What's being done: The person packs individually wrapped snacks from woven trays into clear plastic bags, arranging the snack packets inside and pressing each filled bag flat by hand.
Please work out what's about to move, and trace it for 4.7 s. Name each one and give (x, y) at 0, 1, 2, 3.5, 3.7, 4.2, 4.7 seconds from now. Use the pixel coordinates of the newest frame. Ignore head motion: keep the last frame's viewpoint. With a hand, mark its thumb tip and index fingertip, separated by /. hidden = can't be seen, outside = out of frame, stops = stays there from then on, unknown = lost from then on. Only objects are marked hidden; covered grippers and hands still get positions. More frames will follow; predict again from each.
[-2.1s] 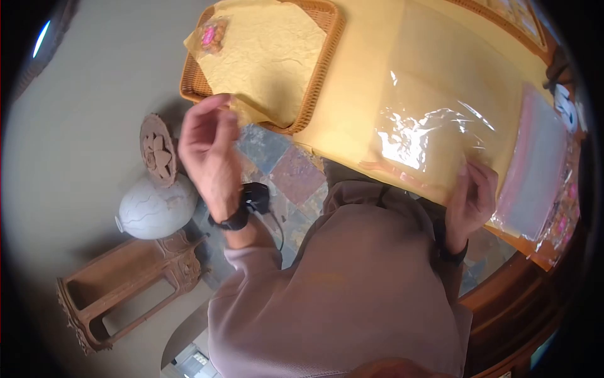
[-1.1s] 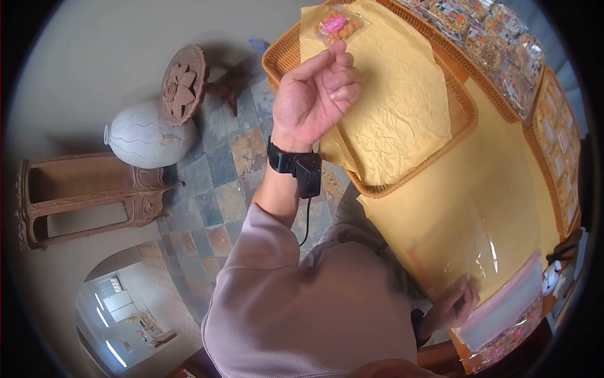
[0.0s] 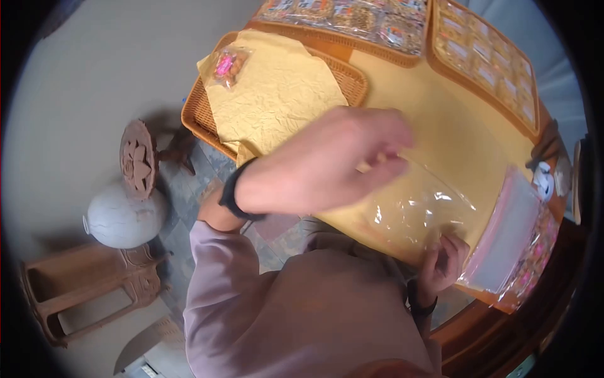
large clear plastic bag: (425, 194) (425, 194) (436, 183) (438, 195) (443, 197) (455, 202) (466, 205)
white-label snack packet: hidden (526, 104) (453, 50) (424, 195) (428, 179) (449, 151) (463, 129)
left hand: (398, 178)/(412, 156) (531, 206)/(533, 191) (456, 45)/(443, 40) (408, 251)/(417, 224) (417, 240)/(421, 202) (437, 217)/(443, 175) (454, 204)/(455, 155)

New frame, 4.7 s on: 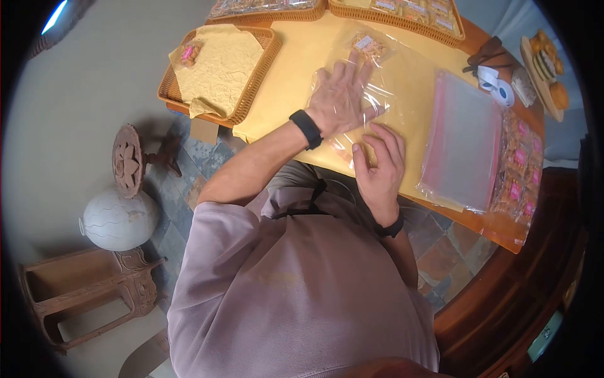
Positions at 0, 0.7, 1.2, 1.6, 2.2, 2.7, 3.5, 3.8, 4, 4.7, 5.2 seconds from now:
large clear plastic bag: (377, 93) (374, 85) (349, 79) (311, 87) (244, 90) (224, 111) stops
left hand: (379, 109)/(364, 66) (392, 107)/(382, 61) (384, 98)/(374, 59) (346, 132)/(338, 92) (340, 137)/(328, 97) (338, 132)/(321, 102) (343, 133)/(328, 108) (348, 138)/(334, 103) (336, 133)/(323, 97) (332, 130)/(317, 97) (331, 130)/(315, 100)
right hand: (359, 147)/(366, 140) (359, 146)/(371, 132) (357, 145)/(370, 126) (384, 128)/(404, 82) (375, 59)/(378, 34) (359, 64)/(356, 25) (382, 62)/(374, 46) (487, 112)/(483, 95) (499, 158)/(497, 140) (459, 176)/(448, 166) (432, 174)/(417, 171)

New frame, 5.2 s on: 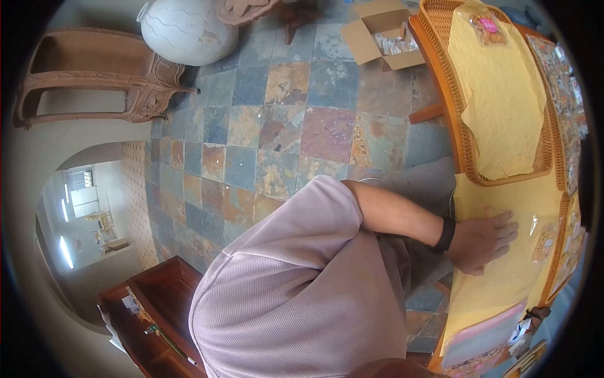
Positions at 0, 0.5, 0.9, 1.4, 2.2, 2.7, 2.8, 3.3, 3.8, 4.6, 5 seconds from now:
white-label snack packet: (567, 247) (567, 247) (567, 247) (567, 247) (567, 247) (567, 247) (567, 247) (567, 247) (567, 247) (574, 237) (535, 313)
left hand: (482, 272)/(503, 247) (482, 273)/(503, 248) (481, 269)/(501, 249) (485, 270)/(510, 246) (480, 269)/(507, 250) (480, 271)/(507, 248) (480, 272)/(506, 248) (481, 270)/(507, 249) (481, 271)/(507, 250) (481, 268)/(502, 254) (483, 276)/(495, 272)
right hand: (453, 306)/(450, 291) (451, 274)/(443, 260) (432, 285)/(426, 268) (420, 316)/(417, 298) (381, 308)/(400, 297) (384, 300)/(413, 294) (375, 305)/(411, 293) (386, 297)/(395, 294) (514, 335)/(519, 330) (573, 232)/(575, 239) (530, 318)/(543, 300)

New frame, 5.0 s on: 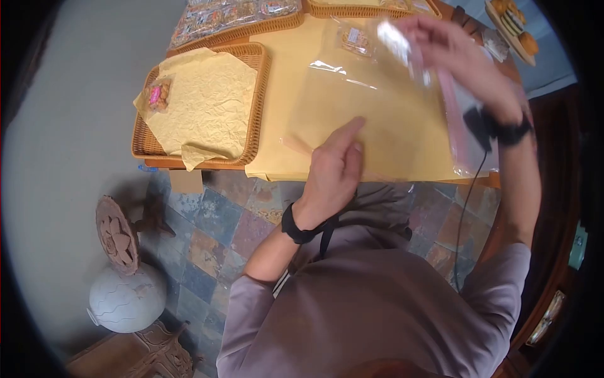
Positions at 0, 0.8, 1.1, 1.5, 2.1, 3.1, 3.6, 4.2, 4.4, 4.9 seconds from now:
large clear plastic bag: (363, 106) (359, 104) (354, 104) (356, 98) (362, 107) (363, 95) (357, 96) (355, 94) (357, 94) (361, 93)
white-label snack packet: (401, 47) (339, 162) (346, 145) (379, 118) (411, 80) (417, 63) (400, 60) (390, 50) stops
left hand: (355, 145)/(360, 124) (340, 175)/(324, 126) (344, 158)/(332, 118) (371, 157)/(359, 106) (400, 107)/(403, 84) (414, 103)/(408, 59) (403, 103)/(396, 59) (394, 102)/(366, 57) (396, 100)/(375, 54) (388, 165)/(387, 116)
right hand: (412, 54)/(395, 33) (385, 174)/(391, 140) (394, 153)/(400, 140) (406, 145)/(412, 140) (411, 148)/(416, 140) (410, 152)/(410, 141) (402, 159)/(399, 150) (400, 153)/(397, 143) (397, 156)/(396, 143) (400, 154)/(411, 126)

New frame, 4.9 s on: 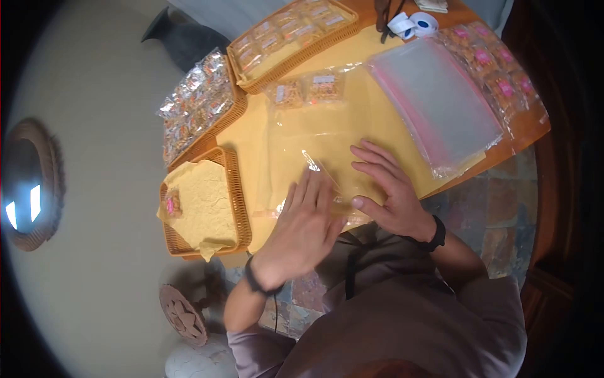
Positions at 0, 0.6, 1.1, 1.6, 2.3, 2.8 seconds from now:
left hand: (344, 217)/(326, 171) (162, 376)/(143, 320) (192, 277)/(150, 210) (205, 273)/(141, 202) (188, 338)/(125, 288) (234, 206)/(224, 196)
right hand: (353, 201)/(355, 167) (354, 200)/(350, 172) (422, 335)/outside (501, 291)/outside (467, 134)/(359, 165) (443, 126)/(347, 154)

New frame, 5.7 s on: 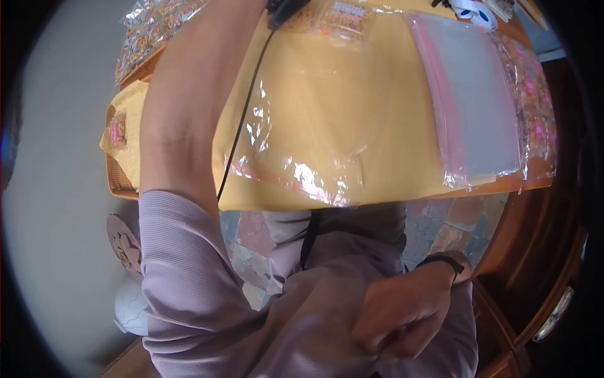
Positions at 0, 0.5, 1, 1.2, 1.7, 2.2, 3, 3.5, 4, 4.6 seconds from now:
large clear plastic bag: (307, 104) (307, 104) (307, 104) (307, 104) (307, 104) (291, 120) (305, 112) (317, 100) (317, 98) (299, 113)
white-label snack packet: hidden hidden hidden (204, 186) (236, 262) (285, 145) (288, 36) (288, 21) (285, 22) (259, 35)

